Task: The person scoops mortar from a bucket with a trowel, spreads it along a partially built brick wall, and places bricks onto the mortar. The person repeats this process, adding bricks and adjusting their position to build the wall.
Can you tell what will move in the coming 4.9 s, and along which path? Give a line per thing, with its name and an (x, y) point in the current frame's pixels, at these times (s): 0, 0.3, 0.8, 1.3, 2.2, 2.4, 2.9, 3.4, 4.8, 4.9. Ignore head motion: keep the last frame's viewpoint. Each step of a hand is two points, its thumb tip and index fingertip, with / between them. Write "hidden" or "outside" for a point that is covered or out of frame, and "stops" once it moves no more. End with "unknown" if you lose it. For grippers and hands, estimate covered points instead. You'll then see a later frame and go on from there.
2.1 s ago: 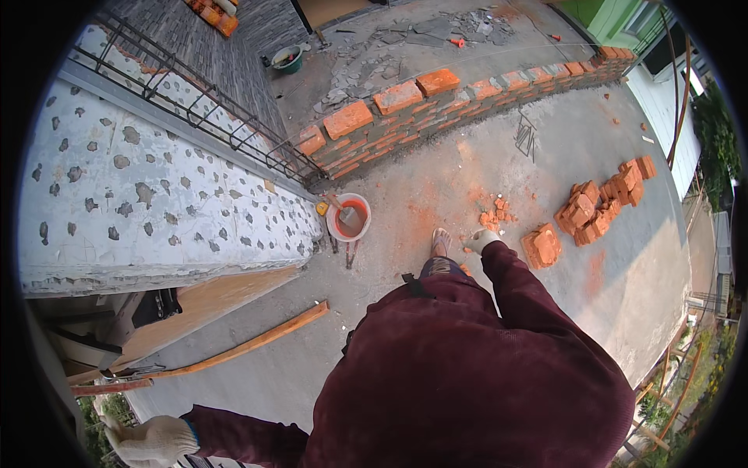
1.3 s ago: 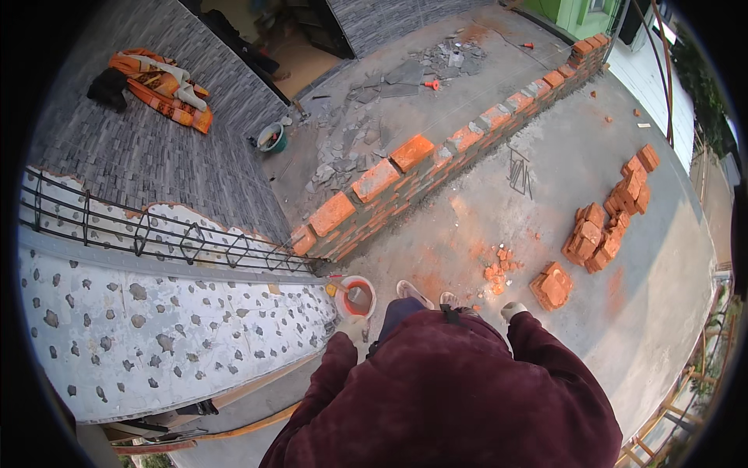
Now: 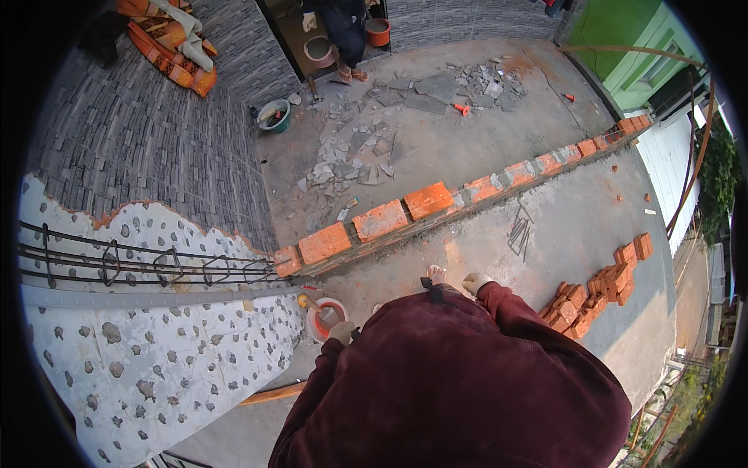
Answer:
pink bucket of mortar: (319, 51) (319, 51) (319, 51) (319, 51) (319, 51) (319, 51) (319, 51) (319, 51) (319, 51) (504, 239)
left hand: (354, 329)/(356, 329) (366, 311)/(369, 315) (353, 313)/(352, 312) (347, 315)/(347, 313) (333, 318)/(332, 320) (339, 318)/(337, 321) (351, 309)/(352, 313) (415, 313)/(413, 312) (470, 360)/(443, 355) (476, 348)/(451, 343)
right hand: (462, 285)/(464, 284) (463, 267)/(465, 267) (465, 293)/(467, 292) (457, 295)/(459, 295) (459, 293)/(465, 285) (485, 273)/(486, 269) (605, 209)/(610, 205) (500, 300)/(499, 299) (510, 244)/(522, 235) (521, 232)/(530, 228)

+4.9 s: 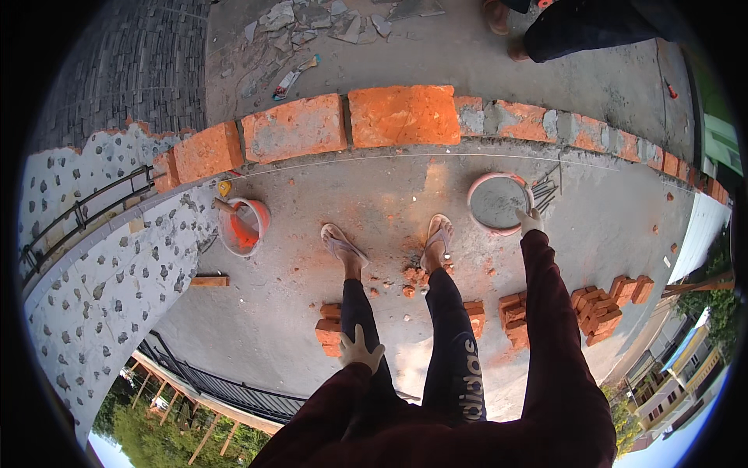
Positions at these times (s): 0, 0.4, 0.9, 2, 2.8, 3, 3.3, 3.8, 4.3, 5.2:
wooden-handled trowel: (234, 211) (234, 211) (234, 211) (234, 211) (228, 236) (220, 239) (295, 220) (357, 191) (344, 206) (352, 222)
pink bucket of mortar: (500, 202) (489, 199) (393, 203) hidden (334, 201) stops
left hand: (393, 344)/(366, 321) (382, 340)/(355, 323) (365, 340)/(342, 328) (297, 338)/(296, 334) (304, 341)/(301, 336) (311, 342)/(308, 337) (317, 343)/(313, 338) (327, 342)/(322, 338) (331, 346)/(325, 343) (326, 339)/(321, 337)
right hand: (528, 205)/(541, 204) (501, 193)/(498, 198) (414, 186)/(416, 186) (231, 218)/(223, 204) (233, 240)/(235, 236) (236, 248)/(239, 239) (316, 252)/(324, 246) (379, 223)/(386, 211) (339, 239)/(344, 232) (364, 260)/(369, 253)

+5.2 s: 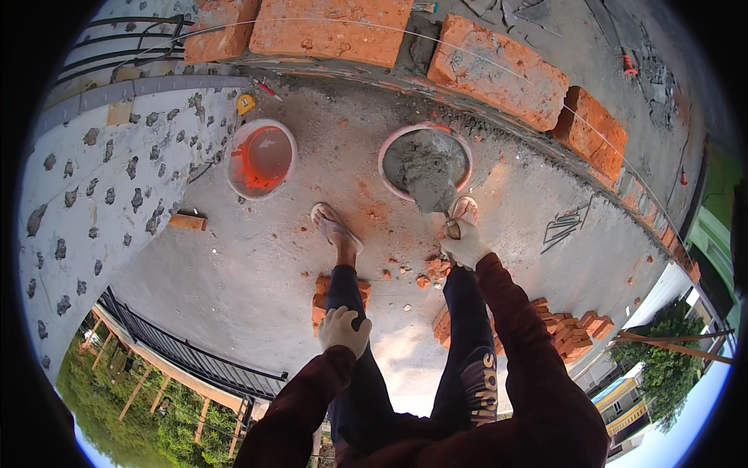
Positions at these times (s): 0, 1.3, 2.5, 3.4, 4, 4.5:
wooden-handled trowel: (435, 193) outside (230, 2) (438, 161) (419, 174) (433, 179)
left hand: (367, 323)/(356, 317) (364, 306)/(357, 303) (366, 308)/(359, 307) (363, 330)/(354, 324) (368, 334)/(357, 326) (369, 334)/(359, 327)
right hand: (440, 241)/(445, 234) (345, 1)/outside outside (468, 180)/(472, 175) (420, 209)/(426, 207) (435, 218)/(439, 208)

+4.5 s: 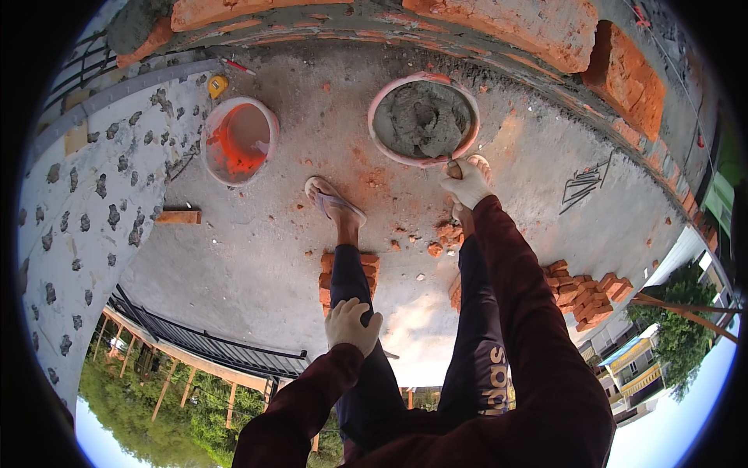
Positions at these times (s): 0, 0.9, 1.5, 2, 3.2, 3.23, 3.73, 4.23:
wooden-handled trowel: (432, 138) (365, 12) outside outside (461, 134) (465, 132) (436, 132) (417, 137)
left hand: (376, 318)/(366, 310) (377, 301)/(367, 298) (371, 303)/(363, 298) (368, 299)/(360, 295) (374, 307)/(367, 305) (373, 307)/(365, 305) (369, 316)/(360, 309) (368, 319)/(360, 311)
right hand: (440, 182)/(444, 170) (454, 130)/(482, 97) (328, 17)/outside outside (499, 187)/(508, 175) (499, 178)/(506, 166) (449, 168)/(452, 159) (412, 174)/(420, 170)

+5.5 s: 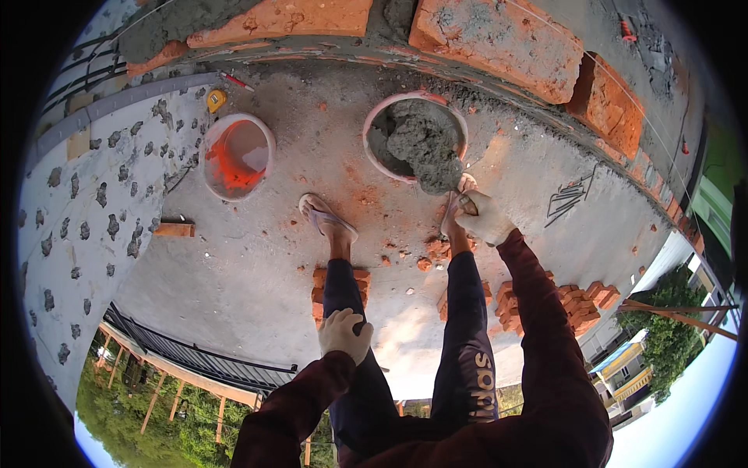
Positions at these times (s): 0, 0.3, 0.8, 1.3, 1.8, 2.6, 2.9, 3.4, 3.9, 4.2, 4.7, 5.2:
wooden-handled trowel: (435, 167) (459, 133) outside outside (189, 50) (156, 43) (378, 22) (390, 25) (258, 48) (209, 47) (291, 49) (429, 82)
left hand: (368, 328)/(360, 322) (371, 313)/(363, 309) (370, 311)/(361, 307) (359, 308)/(353, 305) (345, 297)/(340, 294) (345, 294)/(339, 291) (347, 293)/(342, 293) (350, 296)/(344, 295) (339, 310)/(340, 311) (340, 313)/(339, 313) (348, 311)/(344, 308) (357, 308)/(352, 308)
right hand: (460, 216)/(462, 205) (515, 217)/(519, 199) (454, 68)/(462, 26) (456, 88)/(476, 43) (255, 68)/(232, 140) (184, 78)/(191, 123) (421, 108)/(441, 130) (422, 137)/(430, 126) (240, 120)/(243, 110) (192, 124)/(200, 114) (299, 134)/(316, 103) (456, 190)/(467, 164)

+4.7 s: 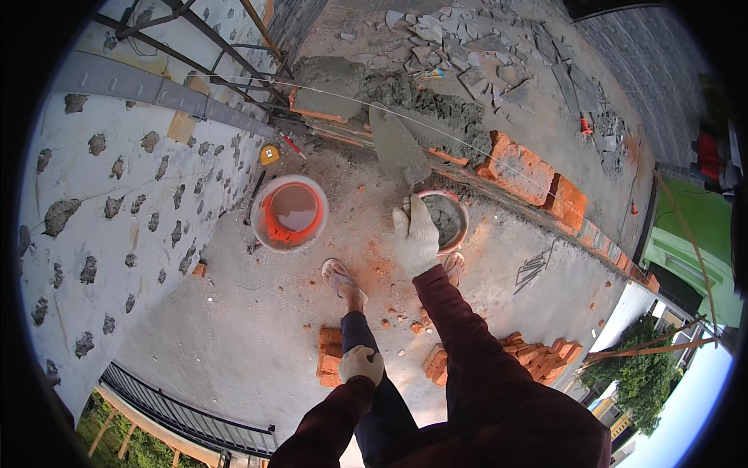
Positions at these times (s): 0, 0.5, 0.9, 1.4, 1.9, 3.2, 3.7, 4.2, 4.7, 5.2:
wooden-handled trowel: (400, 156) (476, 197) (456, 213) (428, 228) (430, 233) (524, 135) (540, 201) (510, 207) (489, 204) (499, 230)
left hand: (379, 356)/(373, 355) (384, 355)/(377, 356) (391, 364)/(383, 364) (392, 374)/(384, 370) (392, 372)/(384, 369) (393, 357)/(384, 357) (392, 357)/(385, 357) (387, 358)/(379, 358) stops
right hand: (395, 214)/(409, 197) (487, 255)/(489, 242) (488, 246)/(488, 235) (438, 253)/(439, 249) (441, 264)/(444, 259) (545, 199)/(551, 174) (535, 256)/(533, 242) (497, 255)/(493, 248) (487, 250)/(486, 244) (510, 277)/(497, 280)

